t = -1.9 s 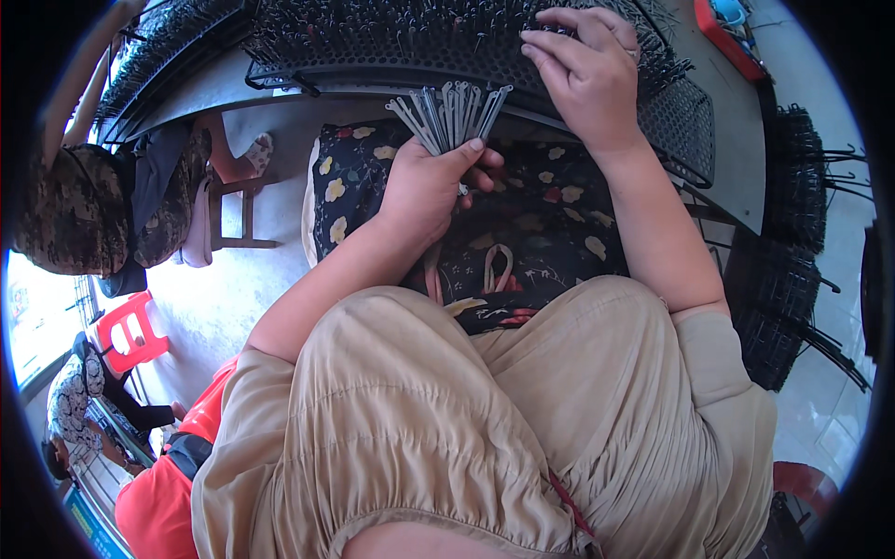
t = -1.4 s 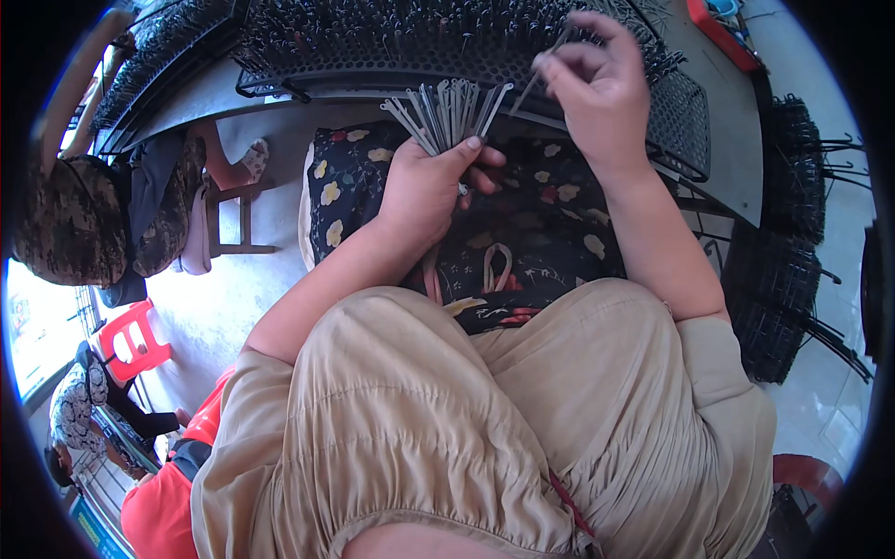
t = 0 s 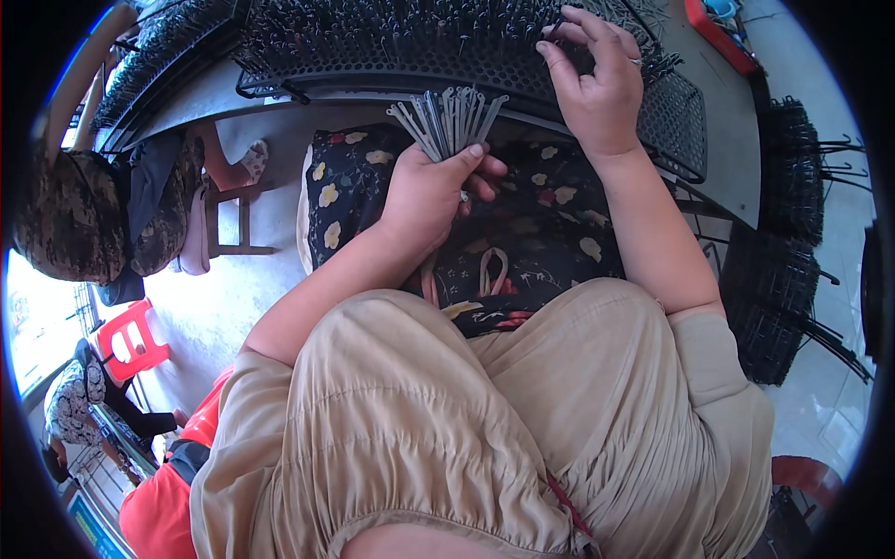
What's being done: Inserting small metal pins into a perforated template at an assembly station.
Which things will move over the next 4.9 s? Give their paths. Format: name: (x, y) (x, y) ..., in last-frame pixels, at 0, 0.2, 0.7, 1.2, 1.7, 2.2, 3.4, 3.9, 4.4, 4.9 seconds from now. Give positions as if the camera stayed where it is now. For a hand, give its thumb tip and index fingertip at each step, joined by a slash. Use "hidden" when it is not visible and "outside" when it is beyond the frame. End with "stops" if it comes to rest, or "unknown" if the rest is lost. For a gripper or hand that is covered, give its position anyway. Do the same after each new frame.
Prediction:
bundle of gray metal pins: (447, 123) (448, 121) (451, 118) (457, 123) (454, 120) (450, 123) (480, 124) (484, 127) (489, 121) (485, 118)
few gray metal pins: hidden hidden (497, 114) (584, 65) (581, 64) (562, 56) hidden hidden hidden hidden
gray metal pin: hidden hidden hidden hidden hidden hidden (608, 58) (574, 58) hidden hidden
left hand: (480, 146)/(486, 147) (479, 145)/(486, 145) (482, 143)/(492, 144) (490, 147)/(498, 153) (484, 144)/(493, 151) (483, 148)/(489, 150) (505, 149)/(517, 154) (508, 153)/(516, 158) (516, 146)/(522, 160) (514, 142)/(522, 159)
right hand: (547, 40)/(568, 14) (542, 46)/(551, 26) (519, 89)/(522, 62) (631, 56)/(631, 47) (617, 60)/(614, 51) (585, 53)/(580, 41) (610, 51)/(624, 35) (587, 53)/(596, 40) (580, 57)/(566, 35) (575, 88)/(573, 56)

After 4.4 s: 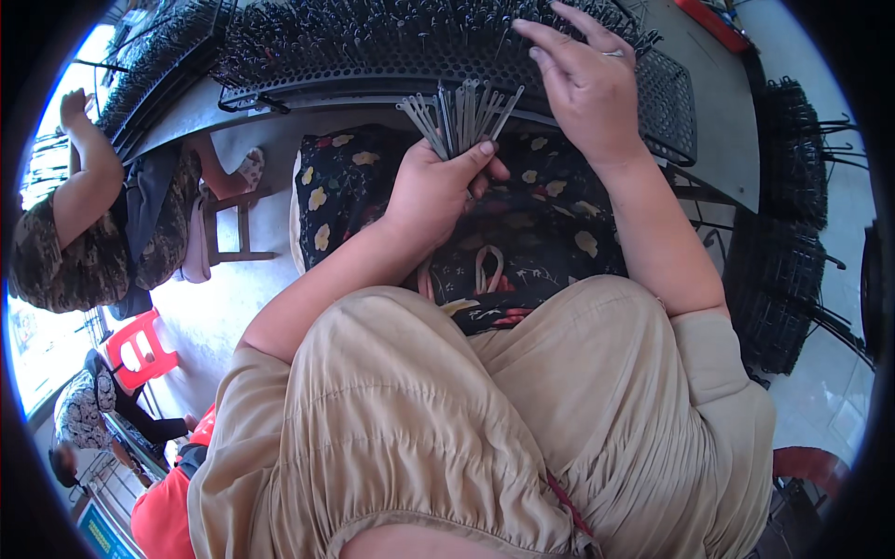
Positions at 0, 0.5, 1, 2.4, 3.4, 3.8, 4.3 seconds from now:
bundle of gray metal pins: (459, 119) (454, 116) (462, 119) (440, 114) (437, 114) (440, 113) (447, 110)
few gray metal pins: (508, 110) (506, 106) (522, 121) (584, 61) (553, 50) hidden hidden
left hand: (488, 141)/(495, 156) (484, 138)/(494, 154) (498, 144)/(507, 144) (473, 136)/(478, 147) (469, 136)/(475, 145) (472, 137)/(476, 144) (480, 134)/(486, 142)
right hand: (544, 45)/(526, 24) (543, 77)/(537, 44) (536, 104)/(533, 86) (630, 67)/(628, 58) (574, 38)/(577, 32) (571, 39)/(562, 22) (584, 66)/(581, 44)

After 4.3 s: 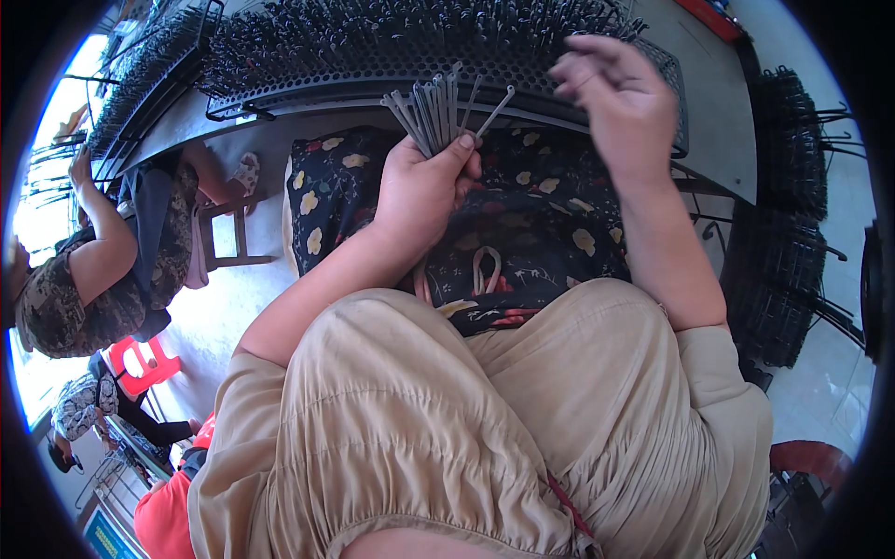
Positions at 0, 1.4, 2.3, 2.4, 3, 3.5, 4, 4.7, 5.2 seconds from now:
bundle of gray metal pins: (434, 115) (491, 125) (481, 126) (478, 126) (478, 125) (462, 125) (431, 126) (334, 140) (339, 138)
few gray metal pins: hidden (574, 101) (604, 55) (603, 46) (602, 56) hidden hidden hidden hidden
gray metal pin: hidden hidden hidden hidden hidden (495, 111) (478, 112) (406, 75) (380, 46)
left hand: (468, 138)/(475, 146) (515, 149)/(527, 156) (504, 150)/(513, 158) (502, 151)/(511, 158) (496, 147)/(503, 156) (481, 142)/(495, 153) (459, 144)/(472, 147) (372, 146)/(385, 143) (368, 148)/(379, 145)
right hand: (573, 65)/(569, 42) (596, 77)/(605, 58) (615, 57)/(623, 39) (612, 51)/(610, 34) (613, 58)/(607, 45) (606, 53)/(598, 42) (505, 82)/(512, 60) (424, 42)/(421, 29) (400, 31)/(392, 22)

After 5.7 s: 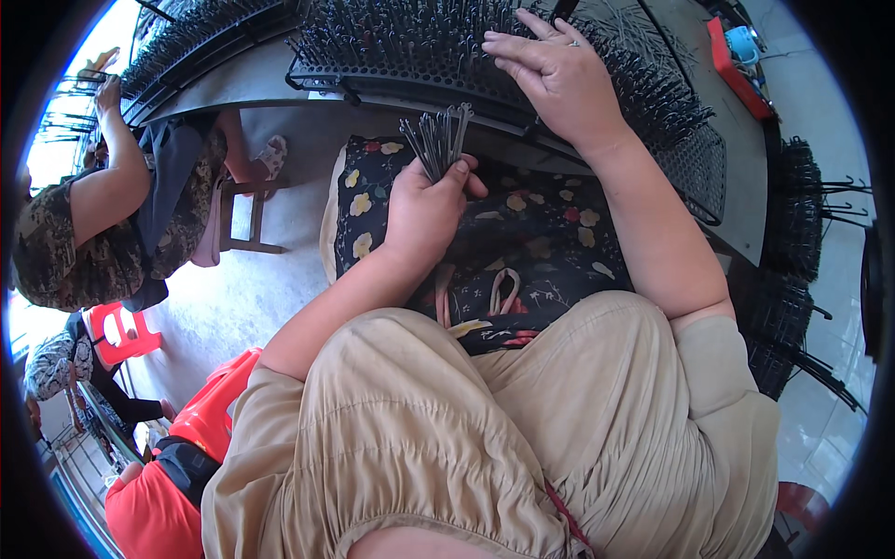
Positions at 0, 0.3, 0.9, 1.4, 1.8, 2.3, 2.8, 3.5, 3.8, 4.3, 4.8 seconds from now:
few gray metal pins: hidden hidden (492, 140) (495, 147) (500, 152) (574, 82) (577, 86) (553, 90) (567, 80) (531, 64) (531, 67)
left hand: (462, 163)/(471, 162) (466, 162)/(482, 164) (482, 169)/(490, 167) (480, 167)/(488, 165) (489, 175)/(498, 176) (477, 171)/(485, 173) stops
right hand: (504, 62)/(496, 46) (531, 59)/(518, 46) (497, 128)/(489, 114) (503, 136)/(499, 119) (509, 132)/(505, 110) (623, 75)/(624, 64) (621, 82)/(621, 74) (592, 86)/(587, 82) (584, 61)/(583, 51) (546, 57)/(539, 40) (557, 61)/(552, 46)

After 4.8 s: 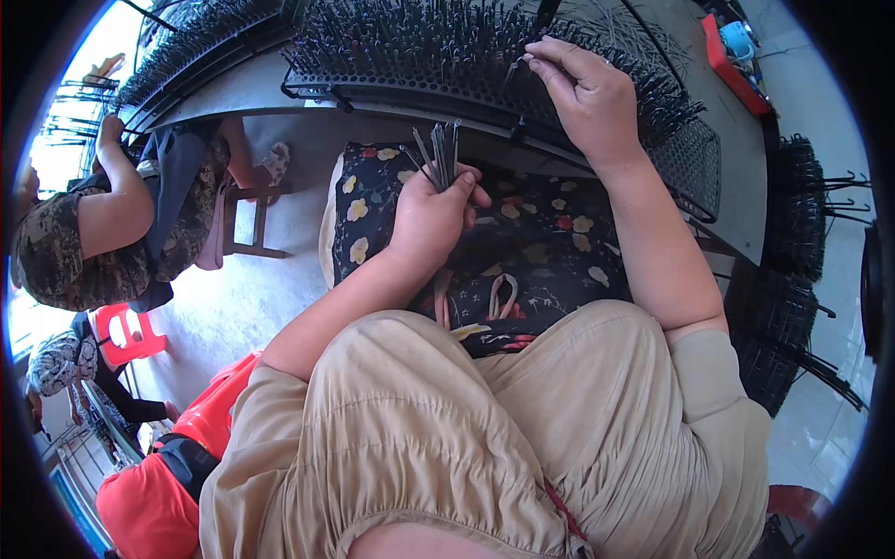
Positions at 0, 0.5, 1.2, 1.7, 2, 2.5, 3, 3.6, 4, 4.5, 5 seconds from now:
bundle of gray metal pins: (441, 157) (440, 157) (453, 159) (456, 161) (454, 161) (467, 163) (490, 161) (486, 167) (484, 164) (495, 177) (491, 177)
few gray metal pins: (513, 70) (513, 68) (537, 80) hidden hidden hidden hidden hidden hidden hidden hidden
gray metal pin: hidden hidden hidden hidden hidden (498, 148) (573, 143) (562, 89) hidden hidden hidden
few gray metal pins: hidden hidden hidden hidden hidden hidden hidden hidden (521, 154) (595, 100) (584, 89)
left hand: (469, 174)/(476, 176) (471, 175)/(479, 177) (479, 177)/(490, 177) (484, 181)/(491, 184) (483, 181)/(492, 182) (492, 180)/(514, 180) (509, 184)/(525, 192) (505, 185)/(521, 193) (508, 179)/(527, 185) (517, 200)/(522, 205) (515, 204)/(522, 208)
right hand: (539, 62)/(533, 48) (541, 61)/(537, 47) (556, 78)/(548, 63) (548, 77)/(543, 65) (546, 79)/(535, 60) (531, 104)/(522, 81) (596, 101)/(599, 84) (567, 95)/(570, 83) (552, 126)/(548, 97) (634, 100)/(643, 88) (602, 86)/(603, 72)

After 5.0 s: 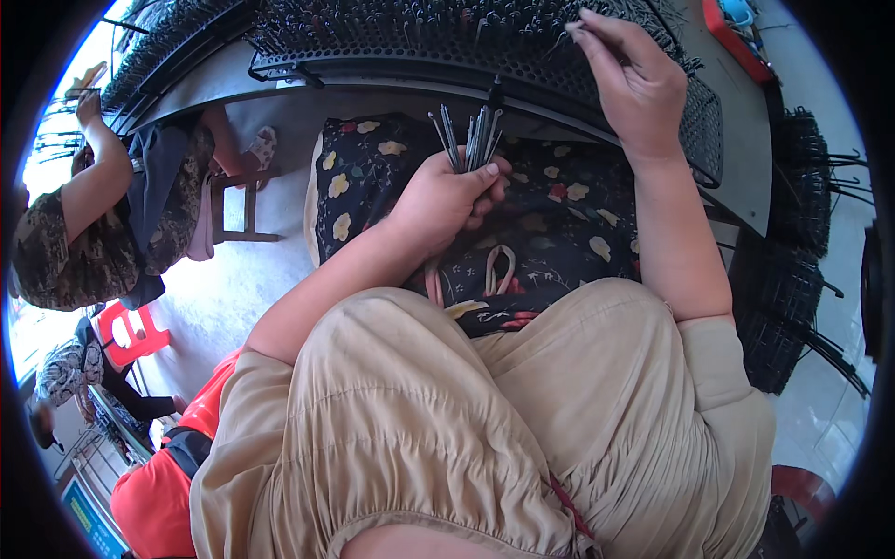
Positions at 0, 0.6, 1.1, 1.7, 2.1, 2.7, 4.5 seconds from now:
bundle of gray metal pins: (470, 140) (478, 141) (478, 140) (506, 147) (508, 144) (507, 143) (501, 143)
few gray metal pins: hidden hidden hidden (520, 144) (594, 72) (594, 68) (584, 52)
left hand: (496, 166)/(505, 170) (499, 169)/(505, 174) (496, 167)/(508, 172) (530, 174)/(542, 181) (525, 174)/(533, 183) (523, 173)/(528, 183) (517, 172)/(523, 182)
right hand: (581, 36)/(582, 21) (573, 20)/(574, 2) (572, 38)/(568, 25) (536, 131)/(526, 115) (639, 56)/(628, 50) (629, 69)/(624, 56) (603, 55)/(604, 43)

